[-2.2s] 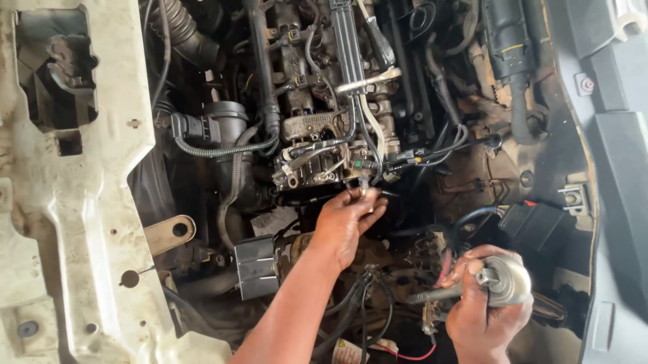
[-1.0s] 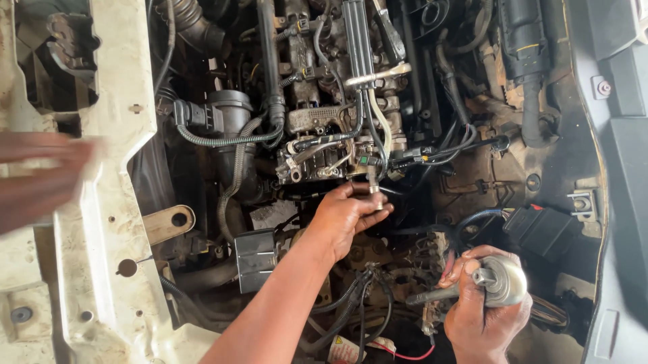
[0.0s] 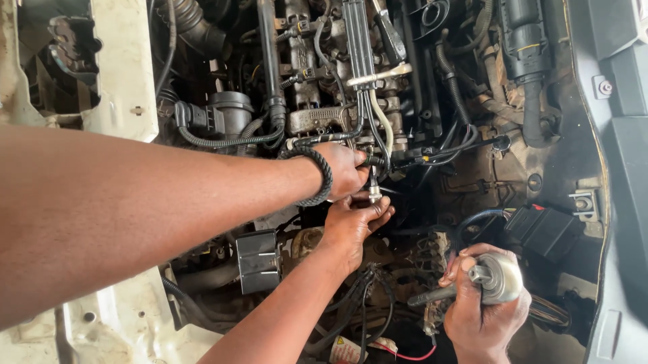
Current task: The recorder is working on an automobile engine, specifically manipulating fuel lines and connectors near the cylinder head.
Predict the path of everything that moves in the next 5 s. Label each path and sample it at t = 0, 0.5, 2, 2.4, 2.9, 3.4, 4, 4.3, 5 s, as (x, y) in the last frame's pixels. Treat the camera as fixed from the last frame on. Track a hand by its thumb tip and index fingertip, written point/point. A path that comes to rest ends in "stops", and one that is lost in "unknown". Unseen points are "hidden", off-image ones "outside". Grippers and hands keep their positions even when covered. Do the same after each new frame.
steel ratchet wrench: (472, 286) (470, 284) (460, 294) (459, 291) (459, 290) (460, 289) (459, 286) (459, 286) (454, 284)
right hand: (465, 259)/(465, 255) (463, 257)/(463, 254) (456, 263)/(453, 263) (452, 260)/(451, 259) (454, 261)/(451, 258) (454, 258)/(453, 257) (454, 257)/(453, 257) (454, 258)/(452, 256) (457, 253)/(455, 249)

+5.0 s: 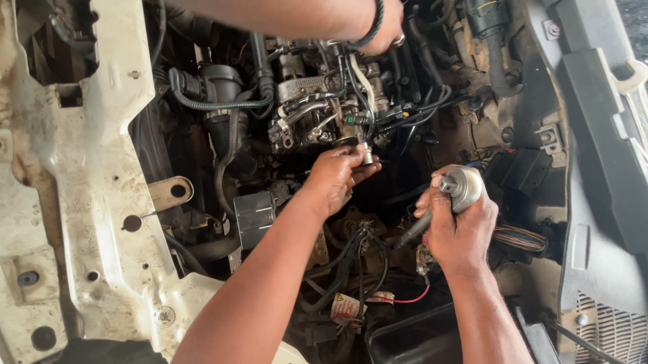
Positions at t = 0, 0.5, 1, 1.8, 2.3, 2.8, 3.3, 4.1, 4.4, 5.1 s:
steel ratchet wrench: (437, 209) (419, 231) (333, 209) (377, 209) (398, 189) (429, 171) (424, 160) (419, 165) (423, 188) (403, 174)
steel bit socket: (366, 152) (367, 149) (365, 145) (361, 145) (354, 143) (352, 160) (358, 158) (349, 152) (356, 152) (354, 141)
left hand: (363, 152)/(368, 151) (369, 146)/(373, 149) (366, 146)/(370, 147) (365, 158)/(370, 156) (363, 153)/(365, 159) (360, 176)/(364, 176) (364, 168)/(372, 181) (361, 163)/(358, 170) (358, 156)/(362, 170) (354, 141)/(354, 154)
right hand: (437, 181)/(436, 178) (467, 160)/(436, 161) (385, 156)/(370, 162) (393, 158)/(360, 169) (352, 183)/(358, 164) (401, 177)/(393, 175) (386, 178)/(400, 159) (373, 167)/(375, 170) (348, 174)/(363, 167) (346, 154)/(357, 140)

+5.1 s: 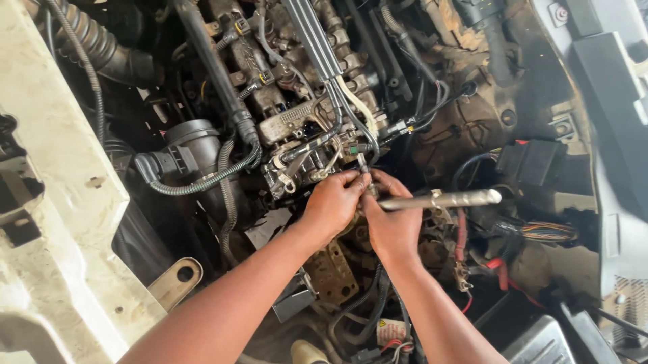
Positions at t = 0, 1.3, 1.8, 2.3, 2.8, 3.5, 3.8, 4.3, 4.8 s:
steel ratchet wrench: (430, 201) (396, 205) (404, 193) (421, 170) (432, 168) (404, 169) (422, 184) (430, 163) (425, 161)
left hand: (368, 177)/(369, 185) (362, 171)/(367, 177) (360, 179)/(365, 173) (371, 173)/(375, 182) (370, 172)/(374, 181) (371, 173)/(374, 175) (367, 177)/(371, 176) (378, 174)/(377, 187) (378, 177)/(383, 183)
right hand: (364, 193)/(369, 173) (366, 181)/(373, 182) (368, 171)/(377, 184) (399, 158)/(382, 177) (413, 152)/(391, 174) (400, 153)/(376, 170) (365, 171)/(379, 177) (404, 154)/(385, 172) (411, 150)/(387, 153)

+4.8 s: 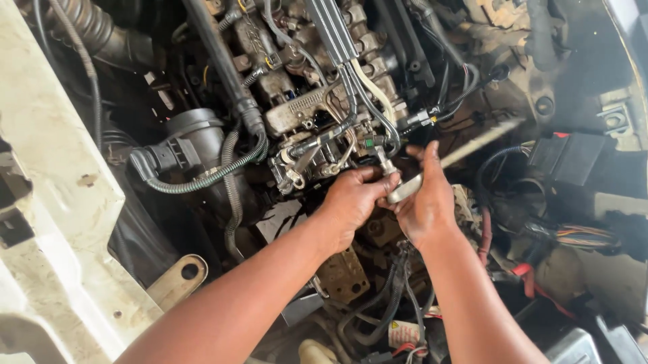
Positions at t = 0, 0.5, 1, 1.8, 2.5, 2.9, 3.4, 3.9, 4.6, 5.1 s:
steel ratchet wrench: (452, 159) (467, 181) (412, 218) (426, 173) (475, 176) (465, 161) (482, 164) (441, 221) (459, 179) (446, 177)
left hand: (399, 176)/(403, 181) (390, 181)/(391, 183) (391, 177)/(398, 176) (396, 177)/(402, 175) (398, 173)/(400, 173) (402, 170)/(399, 174) (400, 171)/(394, 177) (534, 265)/(508, 200) (646, 153)/(597, 181) (602, 130)/(586, 139)
right hand: (436, 147)/(408, 149) (406, 155)/(412, 134) (389, 163)/(407, 132) (439, 145)/(407, 138) (414, 150)/(410, 132) (431, 148)/(410, 149) (429, 146)/(415, 156) (418, 151)/(407, 157) (409, 155)/(402, 172) (403, 156)/(407, 174)

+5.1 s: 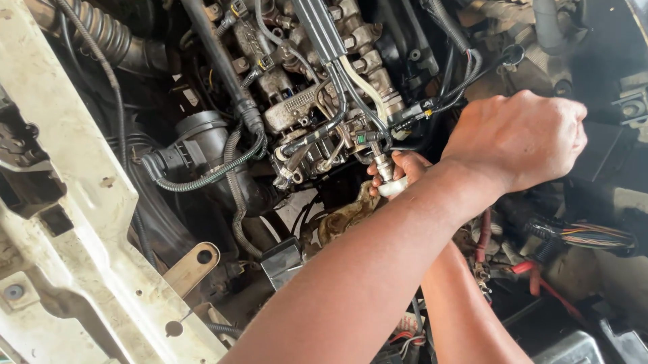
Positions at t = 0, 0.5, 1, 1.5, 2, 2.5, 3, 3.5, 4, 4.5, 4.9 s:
steel ratchet wrench: (430, 174) (436, 162) (440, 211) (426, 206) (384, 185) (352, 188) (366, 196) (355, 192) (350, 197) (343, 182) (351, 175)
steel bit socket: (383, 165) (380, 156) (366, 188) (363, 191) (351, 189) hidden hidden hidden (382, 189) (383, 177) (380, 178)
left hand: (577, 125)/(567, 132) (567, 116)/(565, 120) (326, 189)/(337, 181) (310, 185)/(333, 157) (303, 186)/(320, 173) (169, 325)/(172, 292) (181, 322)/(175, 286) (187, 303)/(194, 273) (187, 285)/(193, 259) (179, 270)/(175, 237) (172, 274)/(180, 237)
right hand: (397, 151)/(400, 169) (403, 150)/(402, 168) (376, 208)/(377, 194) (367, 208)/(370, 196) (351, 199)/(354, 191) (352, 200)/(366, 196) (361, 198)/(380, 201) (375, 200)/(386, 203) (376, 199)/(385, 204) (375, 186)/(385, 188) (376, 186)/(386, 189)

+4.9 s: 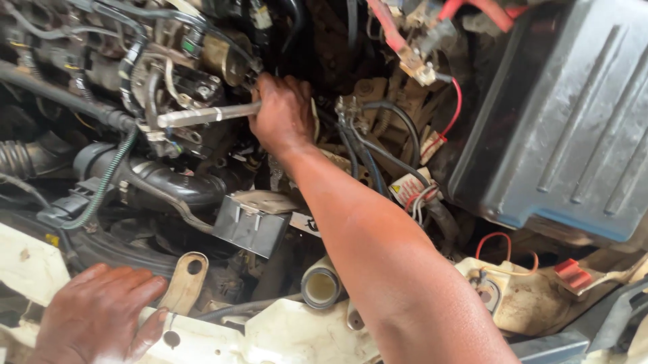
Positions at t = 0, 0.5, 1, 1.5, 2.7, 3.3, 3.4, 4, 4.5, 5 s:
steel ratchet wrench: (215, 114) (246, 81) (267, 63) (234, 121) (267, 52) (236, 130) (234, 138) (251, 122) (279, 14) (245, 90)
steel bit socket: (244, 91) (244, 96) (243, 100) hidden (240, 104) (233, 101) (232, 101) (228, 102) (247, 102) (229, 98)
left hand: (162, 312)/(153, 282) (161, 321)/(153, 292) (166, 332)/(152, 311) (156, 327)/(144, 308) (152, 330)/(144, 305) (163, 323)/(150, 309) (166, 322)/(153, 308) (159, 254)/(134, 228) outside (246, 11)/(240, 40)
right hand: (255, 101)/(260, 94) (251, 109)/(262, 92) (244, 114)/(262, 104) (239, 122)/(247, 111) (243, 113)/(263, 108) (236, 112)/(244, 106) (226, 105)/(245, 107) (235, 104)/(243, 101) (234, 109)/(240, 99) (229, 105)/(234, 91)

